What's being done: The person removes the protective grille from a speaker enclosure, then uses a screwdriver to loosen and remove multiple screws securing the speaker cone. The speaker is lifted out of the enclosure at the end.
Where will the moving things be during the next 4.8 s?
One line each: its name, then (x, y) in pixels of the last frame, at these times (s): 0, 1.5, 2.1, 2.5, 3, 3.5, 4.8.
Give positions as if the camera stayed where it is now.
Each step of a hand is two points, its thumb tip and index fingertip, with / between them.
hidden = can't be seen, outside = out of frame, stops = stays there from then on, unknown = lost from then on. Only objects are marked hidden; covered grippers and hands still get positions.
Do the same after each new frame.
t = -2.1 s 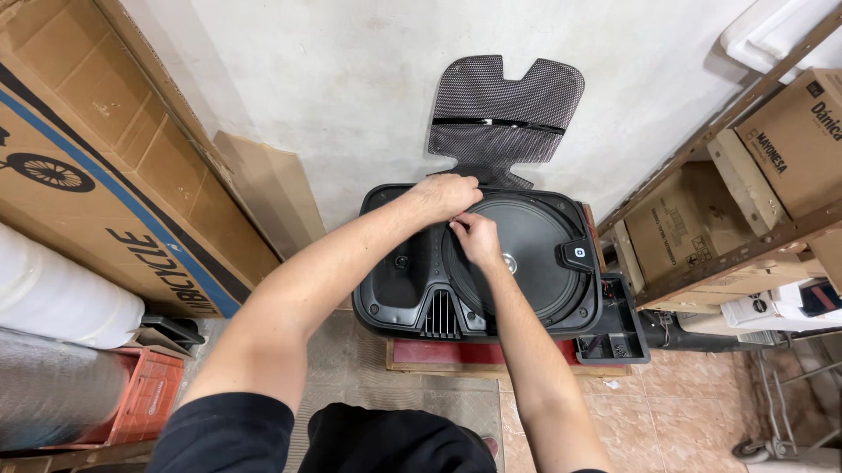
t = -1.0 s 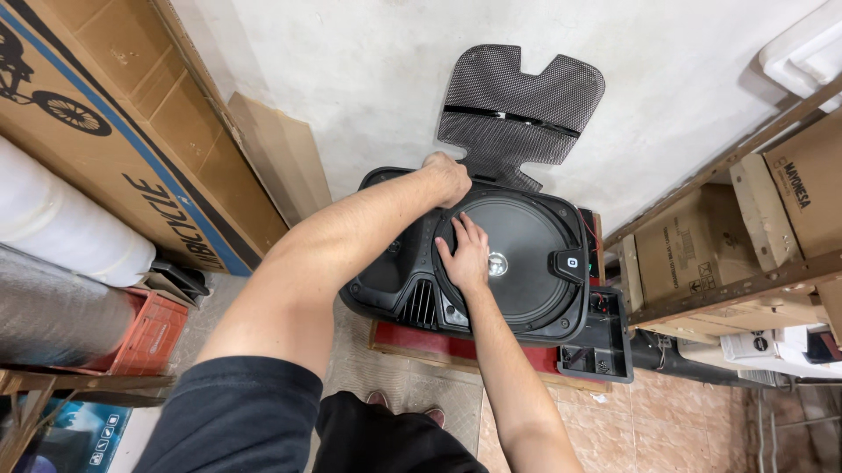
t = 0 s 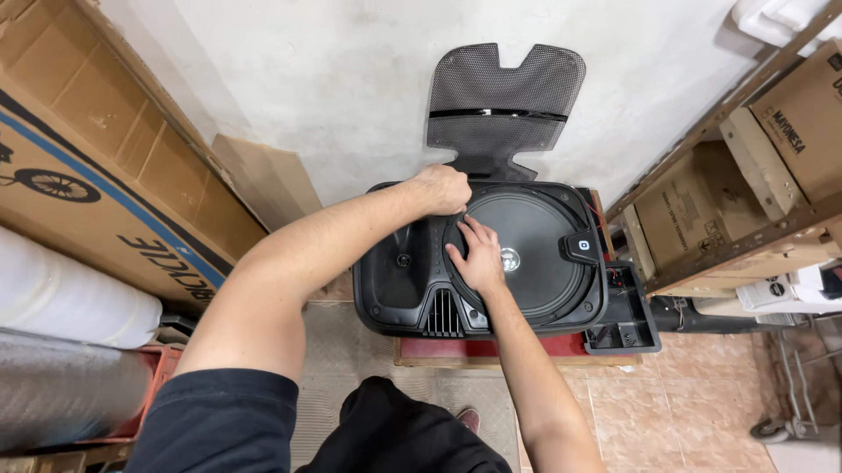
left hand: (463, 209)/(454, 200) (474, 201)/(460, 192) (474, 199)/(460, 181) (460, 203)/(463, 185) (464, 199)/(464, 175) (484, 197)/(462, 183) (487, 202)/(467, 186)

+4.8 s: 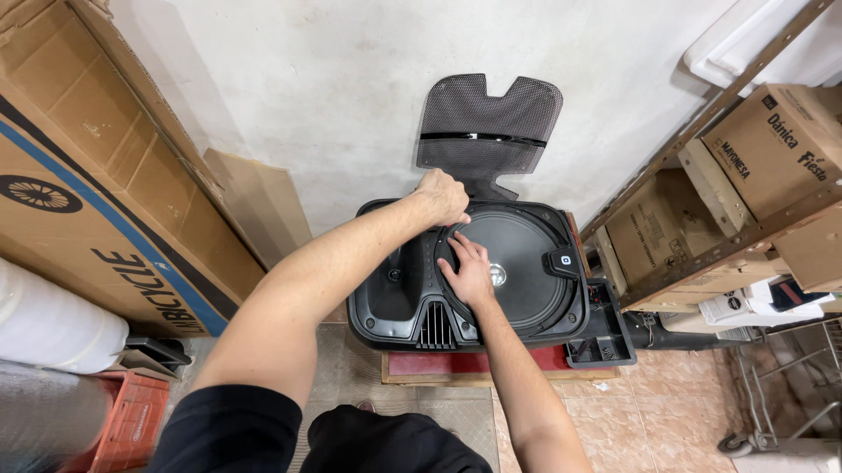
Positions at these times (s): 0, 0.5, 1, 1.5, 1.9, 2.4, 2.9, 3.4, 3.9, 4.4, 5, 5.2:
red-handled screwdriver: hidden hidden hidden (444, 217) (450, 225) (459, 235) hidden hidden hidden hidden hidden hidden
left hand: (469, 220)/(451, 204) (460, 221)/(461, 202) (463, 216)/(467, 198) (464, 201)/(442, 196) (466, 215)/(458, 198) (463, 231)/(460, 214) (458, 217)/(473, 191) (473, 218)/(449, 203) (466, 211)/(442, 204) (476, 214)/(450, 204) (468, 216)/(452, 198) (461, 219)/(460, 205)

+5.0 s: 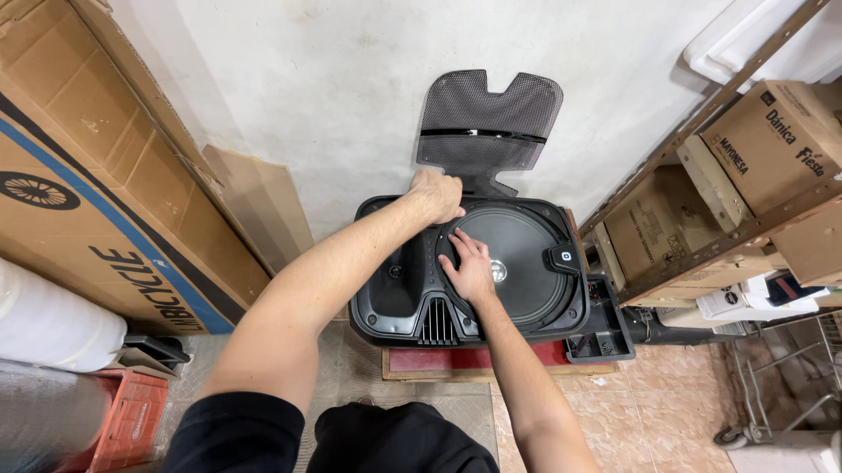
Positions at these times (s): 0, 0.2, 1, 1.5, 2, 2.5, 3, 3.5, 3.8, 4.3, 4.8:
red-handled screwdriver: hidden hidden (460, 206) (452, 207) (413, 202) (416, 215) (416, 212) (466, 221) (516, 252) (537, 284) (544, 273)
small screw: hidden hidden hidden hidden hidden hidden (464, 237) (521, 260) (580, 267) hidden hidden
left hand: (465, 209)/(449, 192) (458, 213)/(457, 199) (469, 211)/(453, 196) (465, 214)/(447, 205) (403, 193)/(395, 197) (406, 204)/(398, 206) (405, 203)/(399, 205) (456, 222)/(459, 218) (508, 255)/(512, 244) (527, 284)/(533, 278) (541, 279)/(538, 269)
right hand: (440, 257)/(448, 236) (441, 259)/(450, 238) (458, 225)/(457, 216) (457, 232)/(461, 212) (447, 239)/(452, 238) (447, 243)/(451, 237) (460, 236)/(462, 232) (521, 262)/(521, 259) (582, 271)/(583, 265) (606, 321)/(604, 320) (615, 300)/(609, 298)

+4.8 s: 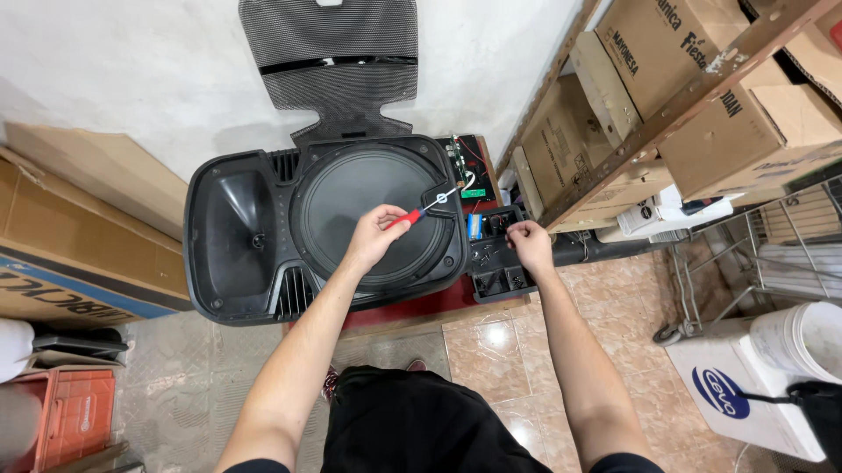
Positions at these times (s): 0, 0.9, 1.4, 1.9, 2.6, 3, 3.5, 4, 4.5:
red-handled screwdriver: (413, 217) (412, 258) (408, 282) (403, 299) (398, 319) (401, 301) (403, 301) (395, 313) (396, 306)
round black speaker woofer: (370, 218) (370, 218) (370, 218) (370, 218) (370, 218) (370, 218) (370, 218) (363, 217) (353, 220)
left hand: (409, 224)/(408, 213) (361, 268)/(363, 256) (363, 276)/(362, 262) (366, 282)/(367, 267) (374, 281)/(375, 264) (378, 272)/(375, 270) (380, 281)/(378, 268) (372, 282)/(373, 268) (338, 279)/(322, 271)
right hand: (510, 231)/(506, 229) (417, 262)/(409, 245) (409, 299)/(416, 285) (401, 305)/(413, 309) (404, 325)/(401, 329) (394, 304)/(404, 306) (408, 303)/(408, 313) (393, 311)/(393, 306) (395, 311)/(398, 298)

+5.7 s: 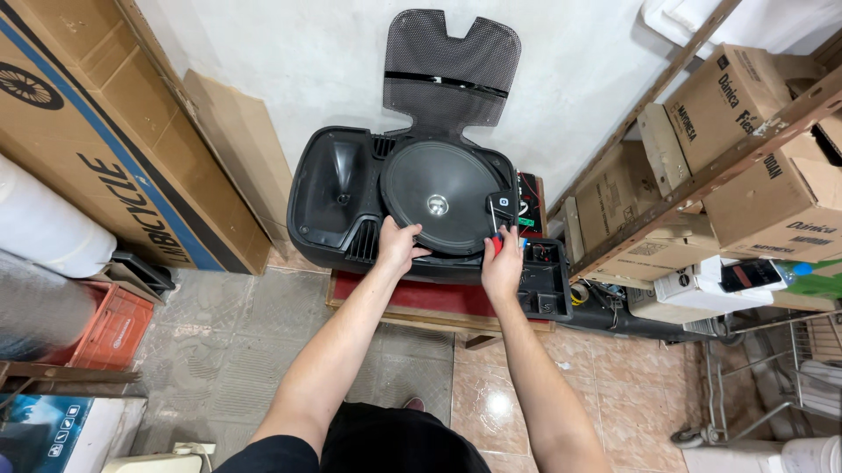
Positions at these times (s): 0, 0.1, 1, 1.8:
round black speaker woofer: (439, 197) (440, 195) (357, 149) (337, 153)
left hand: (419, 222)/(410, 218) (420, 220)/(413, 218) (318, 187)/(306, 185) (279, 210)/(280, 221)

